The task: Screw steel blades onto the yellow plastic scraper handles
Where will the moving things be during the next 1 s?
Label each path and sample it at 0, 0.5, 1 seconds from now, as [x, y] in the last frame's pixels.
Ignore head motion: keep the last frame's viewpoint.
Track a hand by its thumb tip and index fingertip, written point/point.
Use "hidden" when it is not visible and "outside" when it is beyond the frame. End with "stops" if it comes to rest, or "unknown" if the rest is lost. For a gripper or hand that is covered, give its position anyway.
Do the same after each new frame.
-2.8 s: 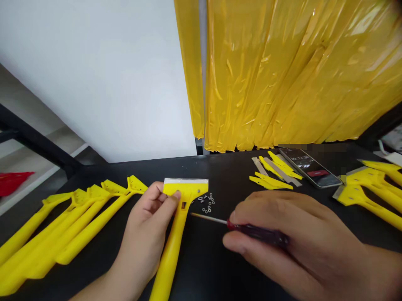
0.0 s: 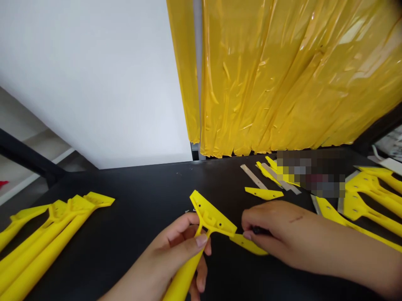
yellow plastic cover plate: [249, 244] [260, 257] [260, 257]
left hand: [209, 231]/[210, 235] [213, 235]/[215, 239] [213, 236]/[215, 242]
right hand: [253, 233]/[254, 244] [305, 150]/[295, 143] [299, 153]/[298, 152]

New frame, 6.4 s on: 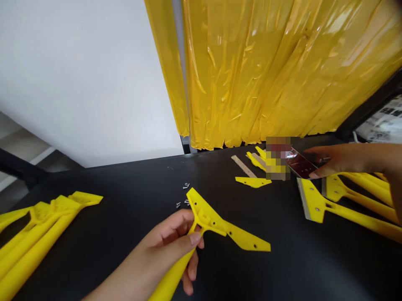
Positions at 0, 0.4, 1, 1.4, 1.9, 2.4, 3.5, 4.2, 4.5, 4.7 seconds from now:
yellow plastic scraper handle: [184, 258] [183, 256] [184, 255] [184, 256] [184, 255] [184, 255] [177, 259] [174, 251] [173, 258] [174, 260]
red-handled screwdriver: hidden hidden hidden hidden hidden hidden hidden [258, 228] [254, 226] [251, 224]
steel blade: [244, 167] [244, 167] [244, 167] [244, 167] [244, 167] [244, 167] [244, 167] [244, 167] [240, 166] [238, 175]
black smartphone: [300, 164] [302, 161] [292, 161] stops
left hand: [205, 229]/[207, 231] [206, 229]/[204, 235] [206, 229]/[205, 235] [207, 229]/[207, 233] [206, 230]/[207, 230] [206, 229]/[207, 230] [196, 224]/[201, 227] [190, 216]/[194, 226] [194, 217]/[195, 231] [194, 217]/[196, 232]
right hand: [309, 173]/[301, 159] [302, 153]/[298, 144] [280, 149]/[279, 142] [283, 151]/[282, 144] [284, 151]/[283, 145] unknown

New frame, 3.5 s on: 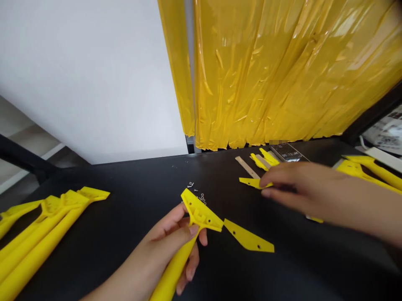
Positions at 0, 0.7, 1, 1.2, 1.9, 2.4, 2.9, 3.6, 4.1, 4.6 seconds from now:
yellow plastic scraper handle: [183, 253] [180, 246] [180, 252] [181, 254] [185, 273] [190, 276] [193, 267] [180, 268] [180, 272] [192, 265]
red-handled screwdriver: hidden [262, 228] [258, 225] [256, 223] [244, 213] [236, 225] [238, 225] [252, 219] [246, 215] [230, 235]
yellow plastic cover plate: [249, 239] [249, 239] [249, 239] [249, 239] [249, 239] [249, 239] [249, 239] [246, 234] [229, 221] [210, 246]
steel blade: [247, 168] [247, 168] [245, 166] [242, 176] [196, 221] [200, 224] [208, 232] [199, 226] [202, 227] [207, 225]
left hand: [202, 221]/[206, 224] [196, 212]/[200, 222] [199, 214]/[201, 228] [200, 214]/[201, 229] [203, 226]/[215, 251] [210, 232]/[219, 256] [214, 240]/[222, 266] [202, 215]/[204, 255] [206, 223]/[207, 256] [223, 258]/[217, 271]
right hand: [270, 188]/[264, 187] [259, 225]/[255, 228] [248, 170]/[245, 170] [249, 175]/[242, 173] [211, 222]/[218, 238] [208, 232]/[222, 247] [211, 237]/[230, 250] [258, 235]/[244, 215] [228, 226]/[233, 234] [209, 254]/[194, 232]

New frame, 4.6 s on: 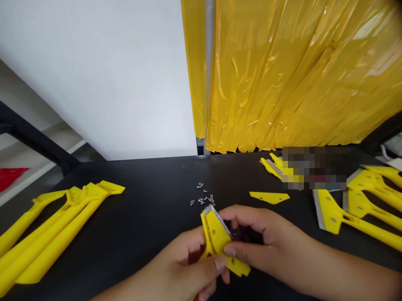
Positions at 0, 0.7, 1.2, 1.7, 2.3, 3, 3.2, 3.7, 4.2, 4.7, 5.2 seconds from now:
yellow plastic scraper handle: [204, 261] [197, 254] [188, 253] [196, 266] [175, 244] [178, 249] [179, 249] [186, 261] [184, 259] [182, 266] [180, 265]
red-handled screwdriver: [242, 235] [259, 234] [262, 231] [256, 227] [265, 209] [265, 207] [265, 206] [255, 216] hidden hidden hidden
yellow plastic cover plate: [222, 243] [212, 231] [218, 224] [210, 227] [186, 203] [190, 206] [191, 206] [199, 221] [196, 215] [194, 219] [192, 216]
steel blade: [221, 222] [222, 223] [223, 212] [214, 213] [187, 192] [191, 194] [192, 195] [201, 204] [197, 201] [195, 203] [193, 202]
left hand: [235, 256]/[228, 269] [226, 247]/[220, 259] [209, 243]/[191, 189] unknown
right hand: [221, 251]/[206, 229] [226, 247]/[241, 248] [223, 239]/[234, 248] [227, 223]/[230, 237] [231, 229]/[211, 216] [223, 227]/[209, 222] [222, 224]/[212, 222] [226, 215]/[225, 224] [225, 225]/[229, 233] [225, 228]/[231, 238] [234, 223]/[220, 229]

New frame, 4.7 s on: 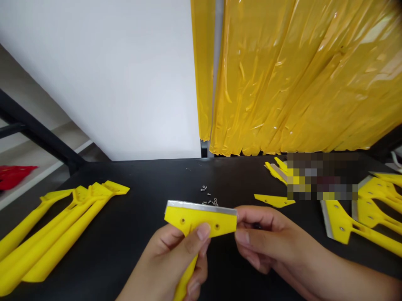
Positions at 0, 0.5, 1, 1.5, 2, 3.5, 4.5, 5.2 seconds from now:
yellow plastic scraper handle: [188, 272] [186, 271] [181, 264] [172, 241] [172, 245] [179, 244] [186, 253] [187, 258]
red-handled screwdriver: hidden hidden hidden [263, 223] [248, 215] [259, 201] [256, 200] [261, 229]
yellow plastic cover plate: [200, 223] [199, 220] [193, 215] [180, 197] [182, 199] [187, 201] [198, 212] [198, 214]
steel blade: [202, 207] [200, 206] [193, 202] [180, 187] [182, 188] [187, 192] [199, 201] [199, 203]
small steel screw: hidden hidden hidden hidden hidden [218, 206] [213, 208] [211, 215]
left hand: [206, 220]/[204, 255] [205, 218]/[205, 251] [199, 211]/[200, 242] [191, 198]/[191, 222] [193, 200]/[191, 224] [195, 205]/[194, 224] [202, 212]/[202, 239] [207, 214]/[202, 246]
right hand: [232, 234]/[238, 244] [241, 229]/[226, 234] [238, 230]/[220, 228] [249, 229]/[243, 228] [243, 223]/[233, 216] [267, 196]/[257, 198] [268, 200]/[256, 197] [265, 239]/[250, 232]

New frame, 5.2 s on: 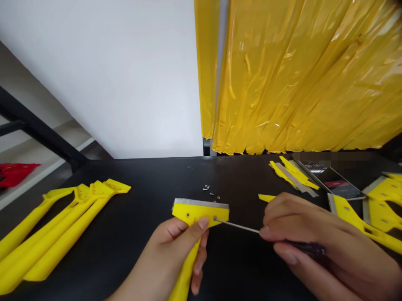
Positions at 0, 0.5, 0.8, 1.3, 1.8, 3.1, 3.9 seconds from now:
yellow plastic scraper handle: [189, 262] [188, 258] [186, 255] [182, 254] [182, 258] [183, 259] [181, 262]
red-handled screwdriver: [270, 235] [263, 240] [260, 241] [254, 229] [252, 232] [252, 225] [253, 230]
yellow plastic cover plate: [200, 215] [198, 217] [197, 214] [194, 208] stops
steel blade: [202, 203] [199, 204] [198, 202] [196, 197] [197, 198] [199, 200] [196, 198]
small steel screw: [215, 218] [214, 219] [212, 217] [209, 212] [209, 212] [210, 214] [209, 211]
left hand: [211, 215]/[205, 248] [210, 220]/[199, 270] [207, 217]/[196, 266] [204, 211]/[194, 253] stops
right hand: [274, 245]/[259, 238] [270, 259]/[265, 244] [264, 246]/[261, 250] [262, 236]/[255, 236] [257, 234]/[252, 233] [257, 231]/[251, 231] [257, 235]/[254, 237]

